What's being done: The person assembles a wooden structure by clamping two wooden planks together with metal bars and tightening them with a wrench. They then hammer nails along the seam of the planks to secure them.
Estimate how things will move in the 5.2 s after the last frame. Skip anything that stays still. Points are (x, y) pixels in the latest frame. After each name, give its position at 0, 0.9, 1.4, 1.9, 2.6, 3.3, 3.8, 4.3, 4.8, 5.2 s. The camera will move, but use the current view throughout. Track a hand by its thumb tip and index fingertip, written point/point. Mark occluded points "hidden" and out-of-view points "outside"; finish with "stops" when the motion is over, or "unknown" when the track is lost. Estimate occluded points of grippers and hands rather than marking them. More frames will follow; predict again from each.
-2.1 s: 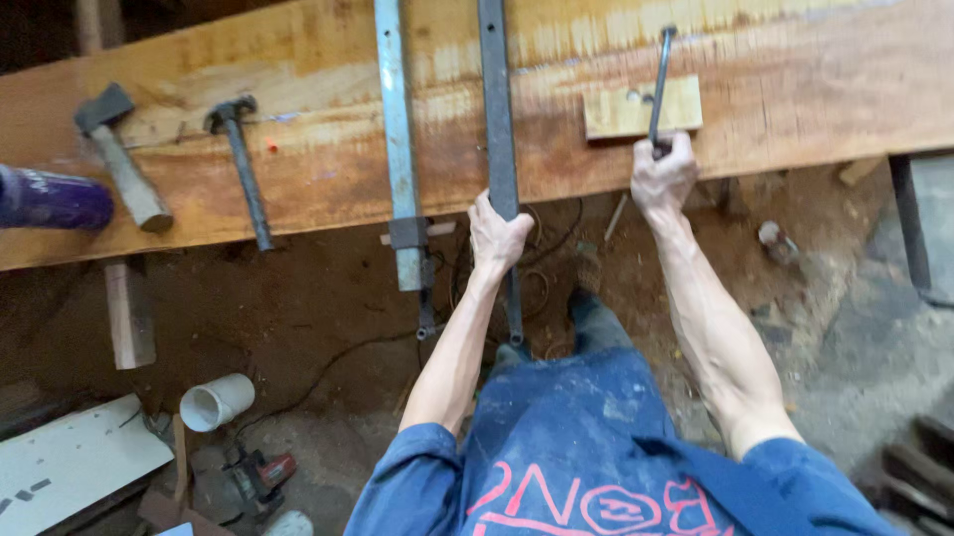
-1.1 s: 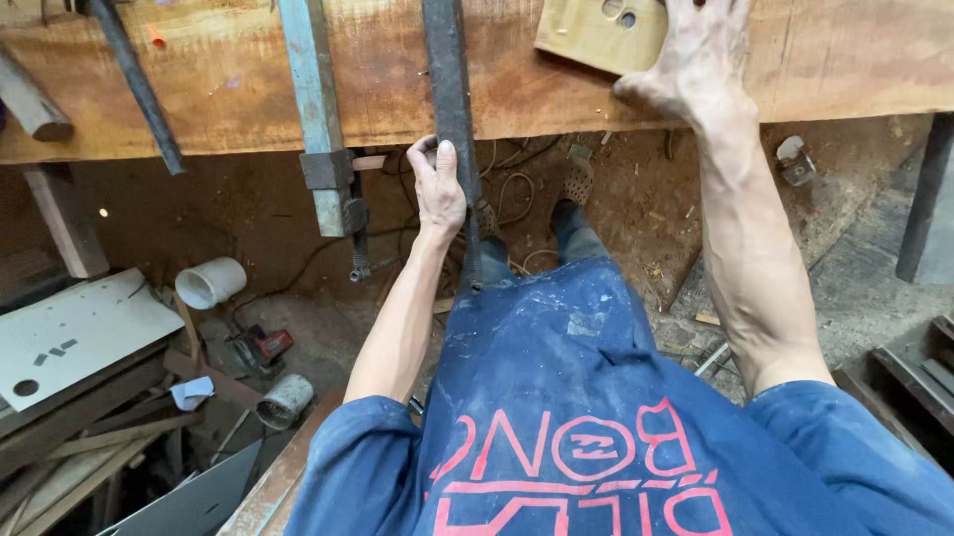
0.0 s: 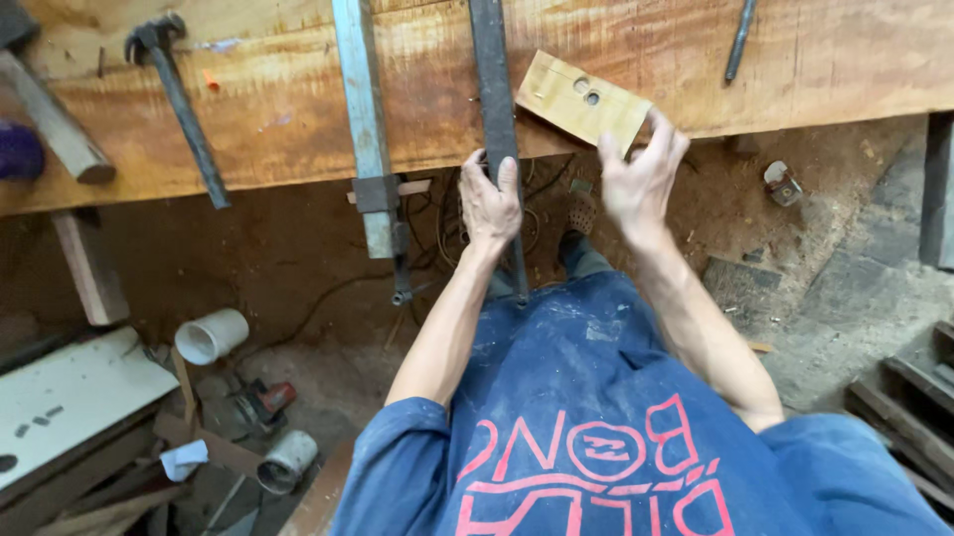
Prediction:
small wooden block with two holes: (583, 103) (554, 105) (554, 105) (554, 105) (554, 105) (554, 105) (577, 108) (566, 202) (532, 157) (510, 158)
dark grey steel bar clamp: (492, 71) (464, 35) (469, 27) (476, 111) (479, 99) (477, 73) (472, 108) (478, 112) (483, 104) (476, 89)
left hand: (511, 160)/(479, 147) (507, 161)/(461, 121) (507, 160)/(463, 119) (505, 175)/(462, 135) (505, 169)/(464, 128) (500, 150)/(466, 130) (471, 156)/(455, 144) (483, 161)/(465, 148) (477, 151)/(436, 149) (476, 154)/(446, 174)
right hand: (607, 135)/(643, 115) (495, 263)/(495, 255) (508, 268)/(498, 260) (500, 281)/(491, 279) (494, 293)/(514, 287) (580, 168)/(628, 151) (590, 125)/(650, 105) (603, 215)/(598, 196) (575, 175)/(569, 157) (563, 164)/(561, 150)

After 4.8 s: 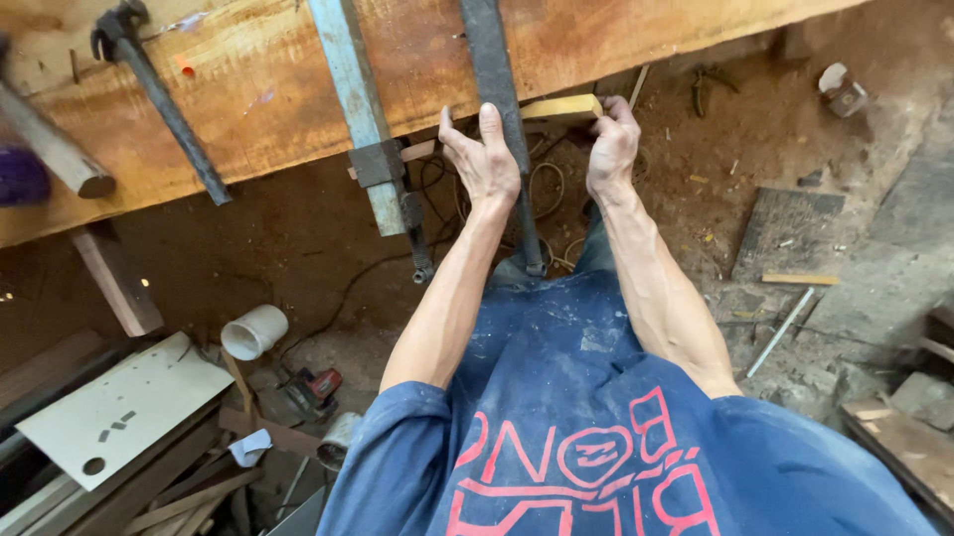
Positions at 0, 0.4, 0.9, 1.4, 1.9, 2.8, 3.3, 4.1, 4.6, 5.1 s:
small wooden block with two holes: (549, 109) (525, 111) (488, 114) (479, 123) (487, 124) (495, 118) (489, 104) (510, 114) (512, 110) (502, 107)
dark grey steel bar clamp: (489, 52) (479, 35) (485, 22) (484, 20) (483, 47) (477, 37) outside (484, 31) (489, 17) outside
left hand: (486, 108)/(440, 111) (485, 112)/(454, 137) (498, 111)/(503, 108) (499, 123)/(472, 115) (492, 131)/(486, 119) (487, 129)/(502, 133) (484, 109)/(486, 102) (491, 118)/(505, 120) (496, 114)/(508, 117) (491, 110)/(504, 115)
right hand: (596, 124)/(589, 105) (583, 113)/(579, 97) (558, 110)/(541, 97) (553, 112)/(530, 102) (547, 104)/(550, 89) (552, 102)/(557, 93) (520, 199)/(523, 190) (533, 235)/(511, 249) (536, 224)/(515, 246) (520, 222)/(508, 245)

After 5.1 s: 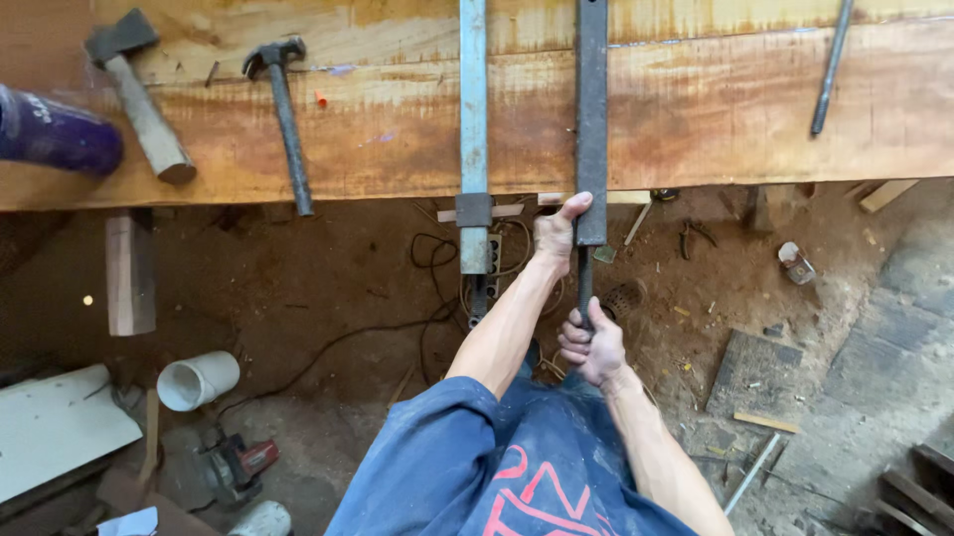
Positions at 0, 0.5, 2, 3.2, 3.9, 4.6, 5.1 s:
long steel bolt rod: (835, 61) (835, 61) (835, 61) (686, 348) (644, 355) (640, 341) (594, 344)
dark grey steel bar clamp: (592, 101) (587, 121) (596, 103) (586, 214) (577, 98) stops
left hand: (585, 197)/(588, 205) (582, 203)/(584, 205) (588, 209)/(593, 210) (584, 275)/(588, 274) (583, 307)/(579, 319) (591, 310)/(573, 326) (606, 328)/(605, 341)
right hand: (584, 296)/(568, 316) (583, 296)/(565, 317) (606, 318)/(606, 301) (639, 343)/(645, 336) (595, 338)/(597, 329) (676, 277)/(681, 284) (621, 284)/(619, 291)

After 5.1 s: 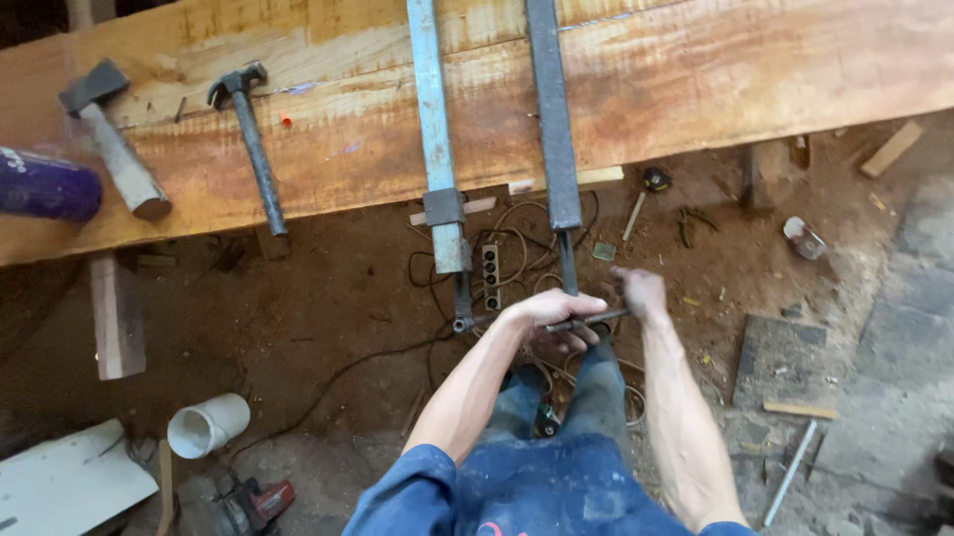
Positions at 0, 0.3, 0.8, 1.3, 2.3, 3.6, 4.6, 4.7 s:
long steel bolt rod: (589, 320) (579, 318) (574, 332) (546, 357) (623, 315) (571, 324) (550, 298) (561, 299)
dark grey steel bar clamp: (550, 89) (550, 86) (556, 82) (531, 90) (553, 101) (551, 73) (543, 79) (539, 82)
left hand: (598, 303)/(600, 318) (601, 293)/(592, 315) (590, 279)/(585, 303) (600, 280)/(594, 298) (583, 300)/(577, 316) (599, 271)/(592, 291) (600, 316)/(607, 300) (592, 310)/(591, 307)
right hand: (613, 267)/(612, 276) (567, 286)/(558, 286) (552, 334)/(561, 313) (546, 332)/(553, 329) (675, 255)/(688, 264) (567, 325)/(572, 304) (571, 257)/(587, 267) (594, 256)/(608, 268)

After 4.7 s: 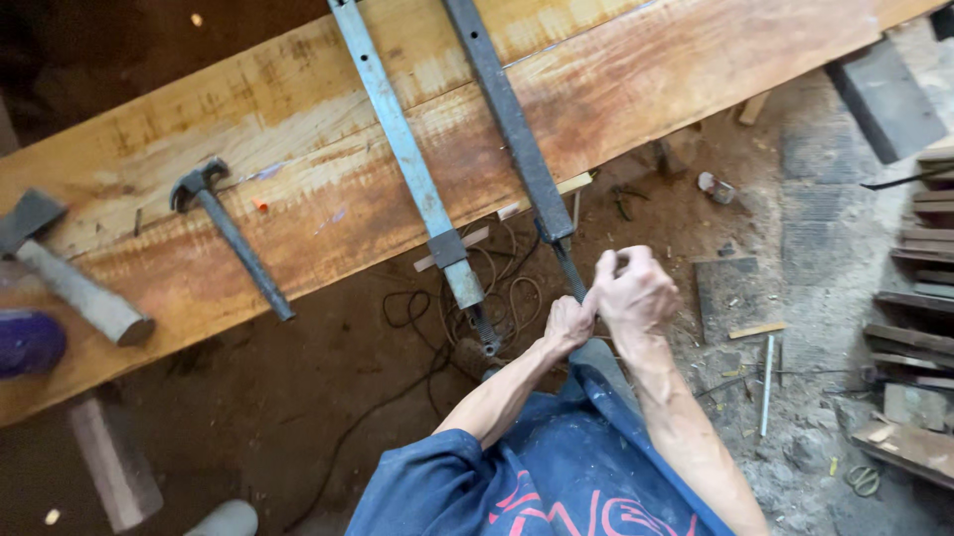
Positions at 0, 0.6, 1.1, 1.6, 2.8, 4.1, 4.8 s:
long steel bolt rod: (604, 295) (615, 310) (600, 317) (573, 352) (589, 338) (618, 320) (610, 325)
dark grey steel bar clamp: (502, 107) (500, 139) (501, 151) (484, 153) (492, 133) (483, 143) (495, 140)
left hand: (597, 300)/(591, 298) (591, 319)/(559, 338) (546, 299)/(582, 291) (547, 303)/(564, 311) (583, 295)/(573, 312) (591, 325)/(558, 353) (533, 317)/(582, 309)
right hand: (610, 249)/(622, 256) (628, 254)/(634, 269) (622, 261)/(628, 272) (541, 304)/(538, 316) (598, 342)/(603, 328) (648, 255)/(653, 260) (641, 275)/(642, 295)

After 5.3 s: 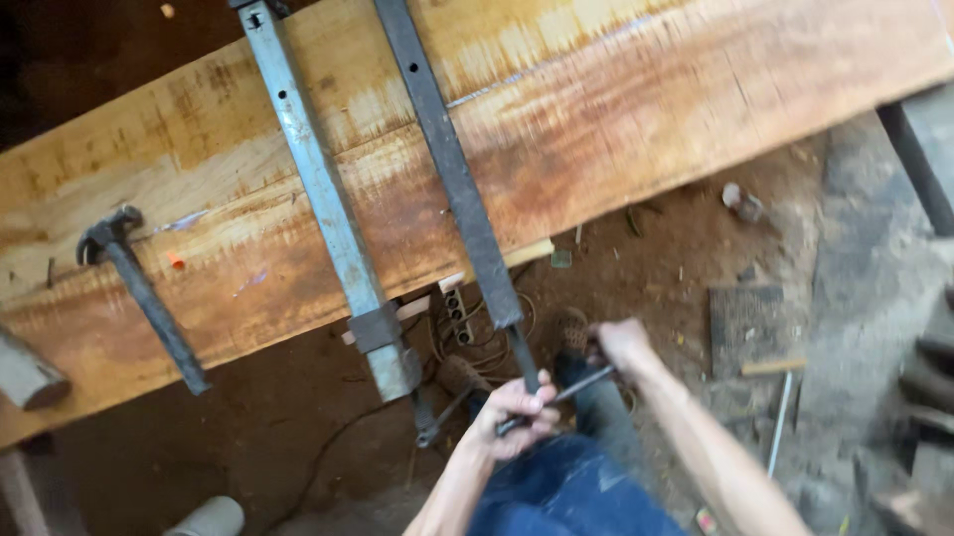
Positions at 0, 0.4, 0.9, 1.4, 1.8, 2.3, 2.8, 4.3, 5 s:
long steel bolt rod: (569, 392) (553, 386) (524, 397) (560, 396) (533, 443) (508, 405) (562, 371) (584, 374) (563, 374)
dark grey steel bar clamp: (449, 159) (447, 145) (421, 162) (472, 146) (432, 185) (406, 186) (448, 194) (460, 147) (451, 135)
left hand: (534, 407)/(540, 383) (561, 399)/(548, 376) (526, 380)/(521, 387) (567, 325)/(575, 351) (562, 370)/(570, 370) (517, 364)/(526, 385) (580, 370)/(593, 369) (481, 344)/(538, 354) (493, 354)/(517, 365)
right hand: (590, 327)/(589, 341) (531, 335)/(530, 347) (526, 332)/(530, 328) (538, 417)/(535, 399) (489, 471)/(485, 468) (499, 380)/(513, 387) (566, 367)/(576, 377) (628, 312)/(628, 321) (621, 307)/(621, 316)

